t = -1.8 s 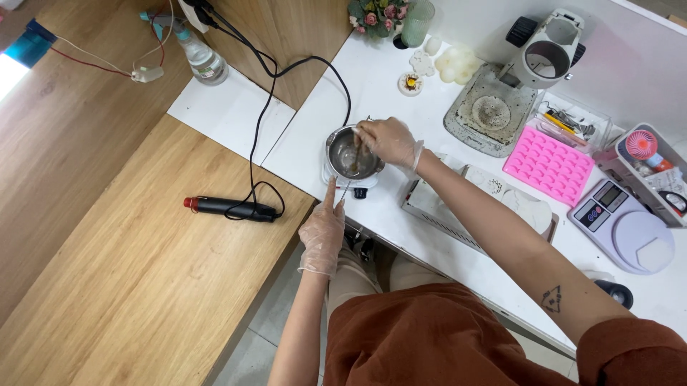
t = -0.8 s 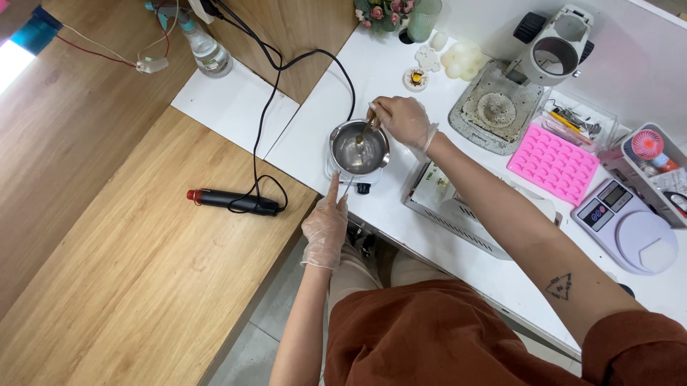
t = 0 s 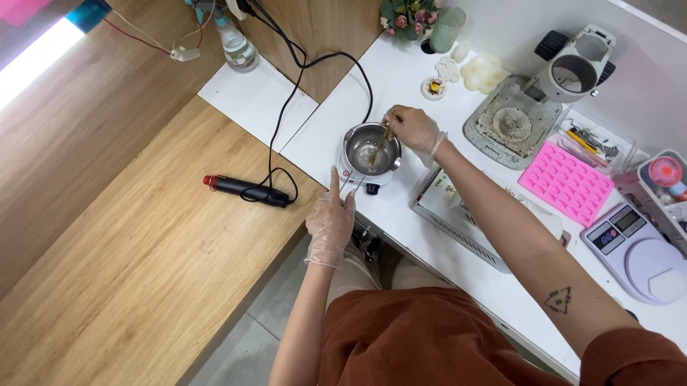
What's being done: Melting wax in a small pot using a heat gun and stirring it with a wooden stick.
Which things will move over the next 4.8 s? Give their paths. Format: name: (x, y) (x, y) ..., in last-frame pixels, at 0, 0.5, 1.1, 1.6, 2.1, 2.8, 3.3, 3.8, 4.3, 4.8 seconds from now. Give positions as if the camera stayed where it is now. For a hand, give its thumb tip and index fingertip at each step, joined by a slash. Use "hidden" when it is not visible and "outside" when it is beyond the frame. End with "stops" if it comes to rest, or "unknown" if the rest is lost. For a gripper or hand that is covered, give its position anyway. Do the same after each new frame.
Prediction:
black heat gun with red nozzle: (248, 190) (248, 190) (255, 194) (246, 162) (217, 61) (312, 73) (330, 105) (327, 96) (323, 97) (343, 90)
thin golden-brown stirring stick: (380, 143) (386, 140) (375, 145) (375, 145) (375, 145) (375, 145) (372, 144) (371, 141) (391, 129) (399, 132)
left hand: (351, 196)/(331, 166) (262, 221)/(244, 199) (251, 205)/(253, 185) (242, 158)/(272, 155) (189, 61)/(244, 42) (329, 67)/(311, 38) (352, 95)/(329, 80) (349, 89)/(323, 76) (345, 95)/(322, 80) (371, 96)/(354, 81)
right hand: (389, 114)/(387, 125) (394, 116)/(400, 115) (409, 105)/(420, 96) (412, 106)/(410, 101) (409, 105)/(399, 107) (408, 120)/(405, 123) (378, 135)/(389, 135) (377, 128)/(387, 127) (394, 134)/(397, 131) (402, 140)/(405, 138)

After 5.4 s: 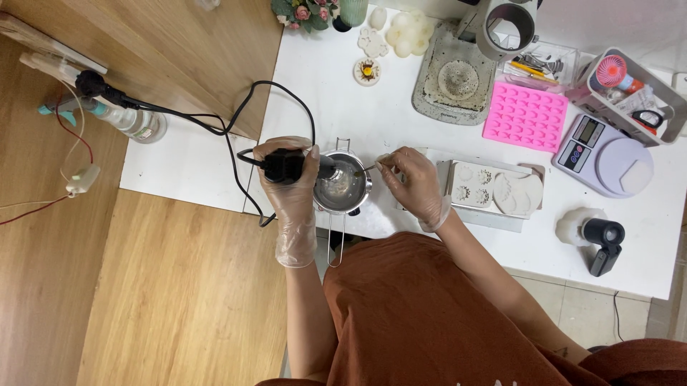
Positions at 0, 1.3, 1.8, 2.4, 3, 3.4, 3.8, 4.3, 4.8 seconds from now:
black heat gun with red nozzle: (294, 167) (302, 166) (306, 170) (314, 164) (314, 165) (318, 156) (321, 163) (317, 152) (308, 145)
left hand: (320, 150)/(294, 148) (334, 158)/(311, 148) (328, 154)/(303, 148) (345, 155)/(325, 145) (340, 159)/(324, 149) (349, 149)/(331, 138) (346, 155)/(327, 139) (344, 139)/(324, 131) (336, 132)/(314, 125)

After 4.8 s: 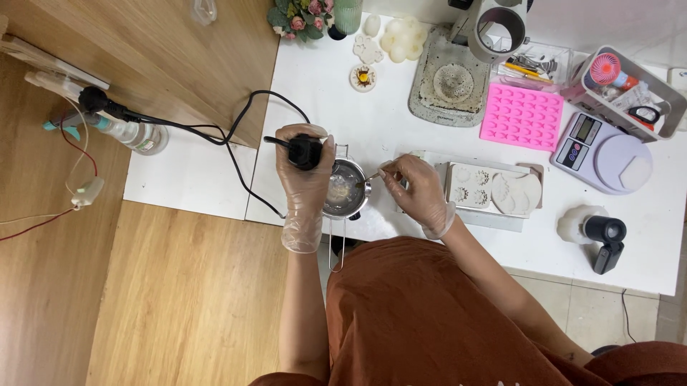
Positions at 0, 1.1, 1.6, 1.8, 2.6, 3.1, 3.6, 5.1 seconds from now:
black heat gun with red nozzle: (306, 153) (320, 150) (308, 148) (307, 151) (302, 162) (302, 165) (308, 167) (336, 186)
thin golden-brown stirring stick: (377, 175) (375, 174) (354, 180) (350, 189) (364, 164) (359, 166) (371, 151) (380, 165)
left hand: (333, 140)/(311, 134) (343, 145)/(330, 135) (335, 138)/(317, 130) (335, 142)/(317, 134) (326, 149)/(309, 142) (326, 151)/(309, 144) (325, 148)/(305, 144) (364, 180)/(346, 171)
right hand: (382, 176)/(385, 173) (381, 174)/(386, 173) (369, 174)/(370, 169) (366, 183)/(365, 181) (377, 167)/(377, 165) (368, 166)/(367, 166) (398, 148)/(400, 152) (400, 164)/(404, 166)

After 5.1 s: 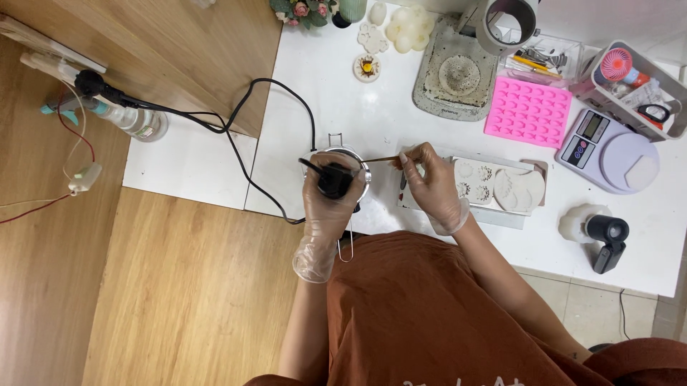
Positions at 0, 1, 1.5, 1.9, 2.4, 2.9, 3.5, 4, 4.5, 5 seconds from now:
black heat gun with red nozzle: (335, 180) (349, 157) (338, 159) (331, 169) (334, 167) (330, 168) (315, 171) stops
left hand: (363, 174)/(345, 165) (377, 149)/(358, 139) (365, 151)/(346, 141) (359, 162)/(341, 150) (359, 157)/(341, 148) (355, 158)/(337, 149) (335, 158)/(315, 148) (336, 161)/(318, 152) (339, 161)/(322, 153) (339, 161)/(323, 152)

